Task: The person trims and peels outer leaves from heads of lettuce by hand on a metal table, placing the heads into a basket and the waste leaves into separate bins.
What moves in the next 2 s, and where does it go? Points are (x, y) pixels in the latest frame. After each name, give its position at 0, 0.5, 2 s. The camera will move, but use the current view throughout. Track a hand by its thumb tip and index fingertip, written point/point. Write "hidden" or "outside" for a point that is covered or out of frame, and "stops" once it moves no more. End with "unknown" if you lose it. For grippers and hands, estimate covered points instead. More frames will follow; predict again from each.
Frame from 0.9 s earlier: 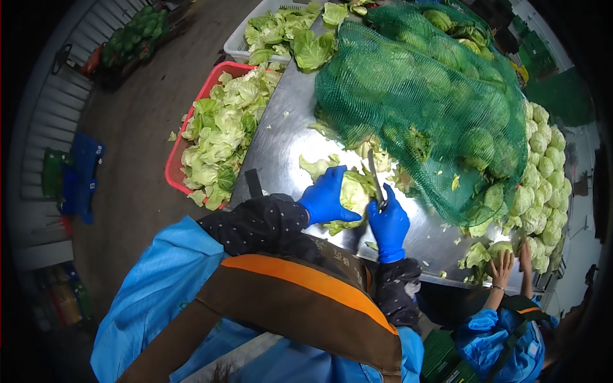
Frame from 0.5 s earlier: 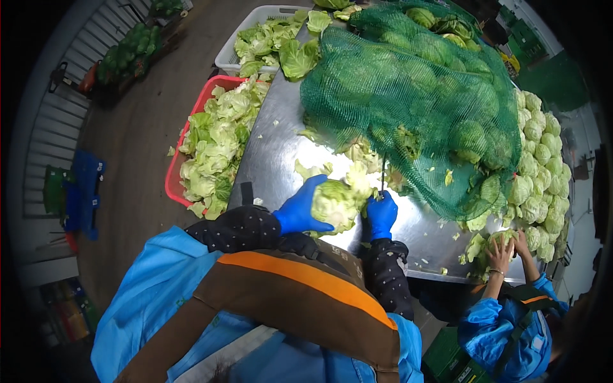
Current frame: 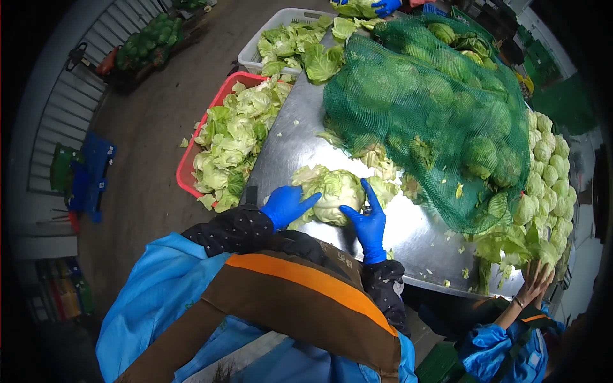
pale green lettuce head: (339, 196) (327, 198) (376, 193)
loose outer lettuce leaf: (306, 184) (286, 197) hidden
left hand: (315, 197)/(300, 197) (286, 187)/(267, 184) (366, 221)/(365, 170)
right hand: (344, 207)/(363, 183) (351, 208)/(359, 192) (385, 221)/(393, 205)

